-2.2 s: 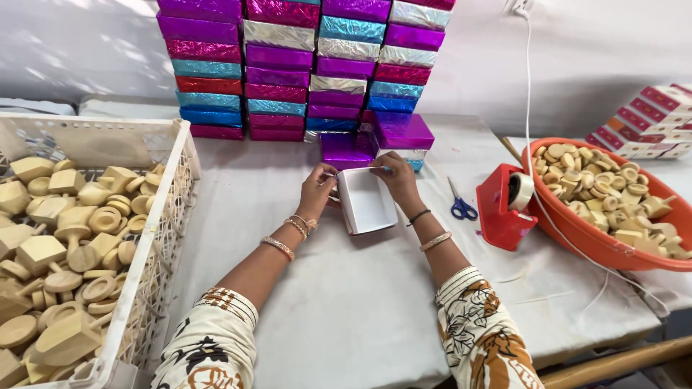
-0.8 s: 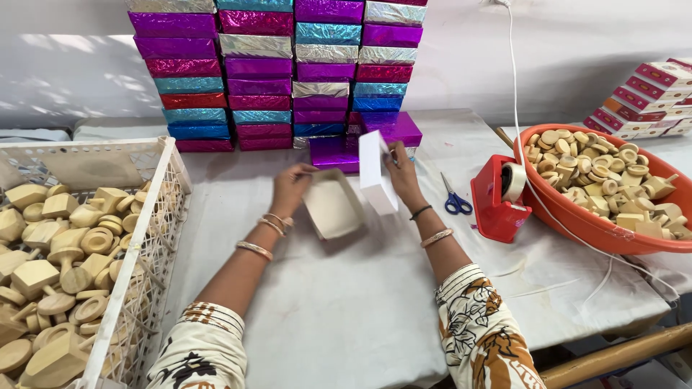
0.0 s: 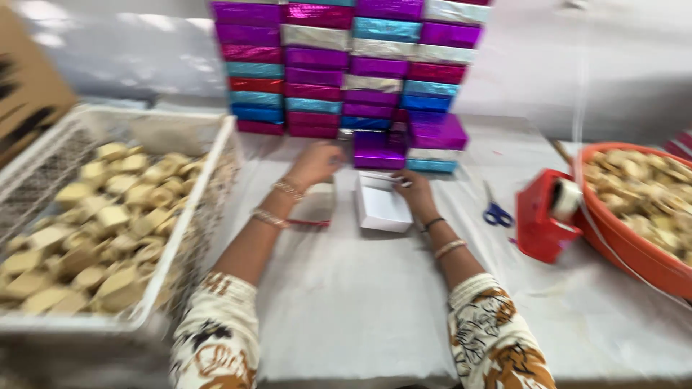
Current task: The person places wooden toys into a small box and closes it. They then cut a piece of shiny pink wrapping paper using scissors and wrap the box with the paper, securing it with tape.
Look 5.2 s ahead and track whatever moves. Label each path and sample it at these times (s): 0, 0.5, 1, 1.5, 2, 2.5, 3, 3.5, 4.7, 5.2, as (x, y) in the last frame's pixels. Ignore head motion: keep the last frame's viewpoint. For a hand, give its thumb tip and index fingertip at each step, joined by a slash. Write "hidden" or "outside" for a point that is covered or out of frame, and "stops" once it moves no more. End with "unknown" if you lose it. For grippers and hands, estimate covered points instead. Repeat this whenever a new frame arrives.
faceted wooden spinning top: hidden hidden hidden hidden hidden hidden (353, 180) (378, 211) stops
left hand: (341, 166)/(341, 161) (289, 101)/(288, 97) (161, 137)/(155, 130) (133, 156)/(126, 148) (143, 194)/(135, 203) (130, 187)/(122, 171) (364, 171)/(355, 167) (386, 203)/(374, 199) (373, 231)/(390, 215) (190, 126)/(187, 126)
right hand: (393, 185)/(392, 176) (417, 165)/(406, 168) (395, 174)/(393, 171) (395, 178)/(394, 171) (408, 169)/(406, 171) (410, 170)/(402, 172) (398, 174)/(393, 172) (396, 175)/(392, 177) (400, 176)/(397, 178) (406, 169)/(399, 176)

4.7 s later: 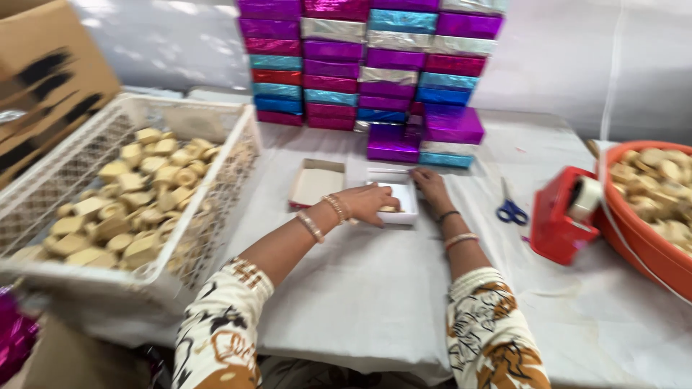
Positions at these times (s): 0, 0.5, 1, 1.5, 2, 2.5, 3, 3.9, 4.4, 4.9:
chunky faceted wooden spinning top: hidden hidden hidden (182, 134) (393, 178) (399, 183) stops
left hand: (382, 226)/(399, 211) (204, 121)/(202, 121) (146, 182)/(139, 180) (175, 142)/(183, 127) (379, 187)/(398, 170) (388, 194)/(401, 177) (388, 192)/(398, 170) (190, 93)/(193, 93) (123, 199)/(144, 193) (121, 182)/(120, 182)

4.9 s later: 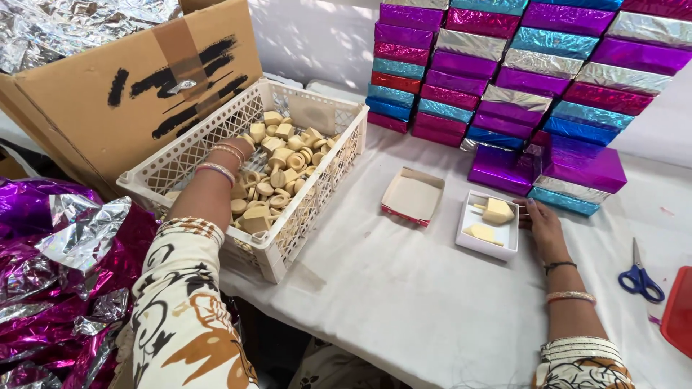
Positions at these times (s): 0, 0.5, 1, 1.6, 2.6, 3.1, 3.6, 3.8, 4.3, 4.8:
round wooden disc top: hidden hidden (432, 132) (515, 178) (525, 180) (525, 197) (527, 207) (527, 210) (520, 218) (513, 225)
left hand: (247, 150)/(246, 149) (254, 156)/(252, 164) (434, 130)/(437, 122) (510, 166)/(521, 160) (521, 193)/(540, 161) (522, 209)/(539, 182) (523, 218)/(533, 198) (521, 222)/(534, 199) (511, 236)/(526, 211) (504, 234)/(517, 215)
right hand: (530, 199)/(513, 201) (526, 196)/(511, 200) (537, 168)/(522, 165) (521, 177)/(515, 168) (534, 177)/(527, 173) (532, 194)/(526, 190) (527, 203)/(525, 198) (522, 210)/(521, 199) (539, 210)/(537, 202) (535, 211)/(535, 205)

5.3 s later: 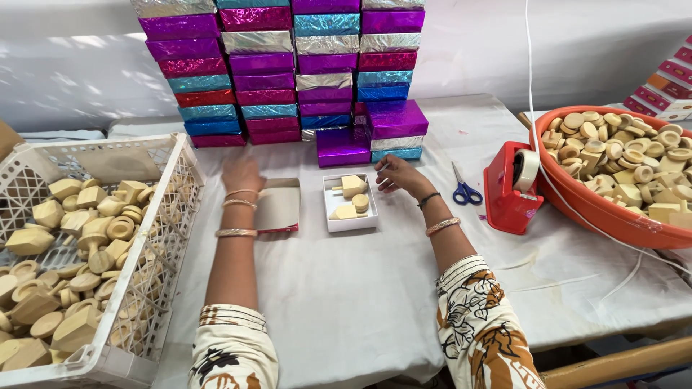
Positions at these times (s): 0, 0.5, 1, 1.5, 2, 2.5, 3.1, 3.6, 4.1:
pink and white printed box lid: (275, 206) (277, 160) (353, 170) (348, 190) (345, 195) (344, 193) (342, 191) (341, 192) (336, 189)
left hand: (263, 177)/(252, 167) (240, 148)/(239, 140) (328, 176)/(335, 158) (332, 220)/(335, 190) (334, 231)/(330, 196) (335, 224)/(326, 205) (331, 217)/(332, 199) (333, 228)/(331, 207) (332, 213)/(328, 186)
right hand: (380, 172)/(378, 170) (369, 152)/(367, 157) (377, 150)/(373, 154) (362, 186)/(365, 170) (358, 190)/(359, 170) (356, 190)/(360, 167) (355, 203)/(353, 173) (351, 219)/(346, 189) (357, 181)/(360, 159)

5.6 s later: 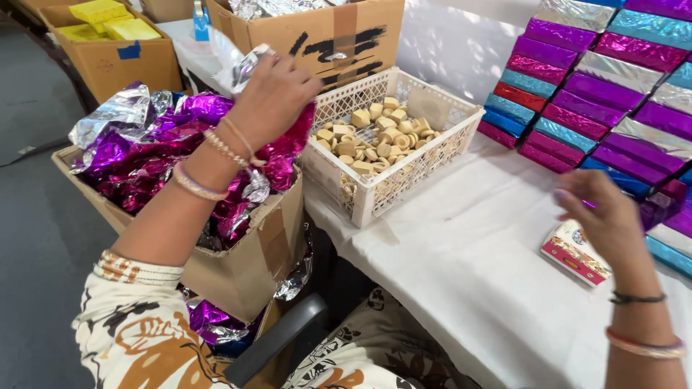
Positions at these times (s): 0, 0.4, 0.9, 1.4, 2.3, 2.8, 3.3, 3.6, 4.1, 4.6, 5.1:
shiny pink foil wrapping sheet: (276, 124) (422, 76) (613, 154) (596, 216) (551, 248) (564, 240) (584, 235) (576, 241) (555, 220) (588, 188) (579, 191)
left hand: (306, 93)/(305, 93) (533, 126)/(536, 118) (613, 99)/(624, 65) (579, 172)/(586, 162) (562, 186)/(566, 178) (599, 156)/(609, 177) (577, 169)/(613, 143) (592, 180)/(643, 173) (601, 191)/(642, 184) (643, 225)/(662, 198) (606, 261)/(600, 264)
right hand: (558, 194)/(563, 180) (471, 177)/(501, 127) (656, 200)/(657, 183) (672, 230)/(659, 222) (658, 235)/(649, 234) (656, 255)/(666, 247) outside outside (623, 254)/(641, 247) (635, 254)/(635, 245) (631, 248)/(633, 244)

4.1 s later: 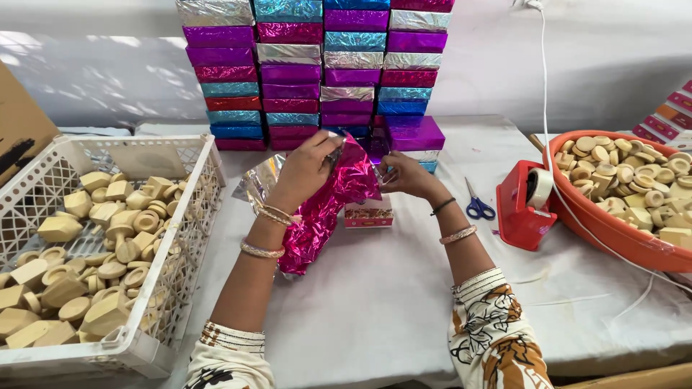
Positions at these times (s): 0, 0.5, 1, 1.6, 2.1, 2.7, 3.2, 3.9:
shiny pink foil wrapping sheet: (322, 200) (323, 158) (321, 159) (328, 161) (312, 167) (332, 151) (377, 106) (378, 143)
left hand: (329, 162)/(346, 141) (368, 171)/(363, 145) (371, 202)/(370, 205) (377, 219)/(377, 225) (374, 211)/(373, 219) (343, 145)/(322, 105) (298, 149)/(279, 124) (317, 141)/(316, 127)
right hand: (376, 187)/(381, 174) (382, 178)/(378, 171) (378, 175)/(377, 170) (384, 171)/(388, 174) (385, 192)/(375, 185) (395, 165)/(389, 157) (433, 133)/(428, 128) (453, 128)/(443, 125)

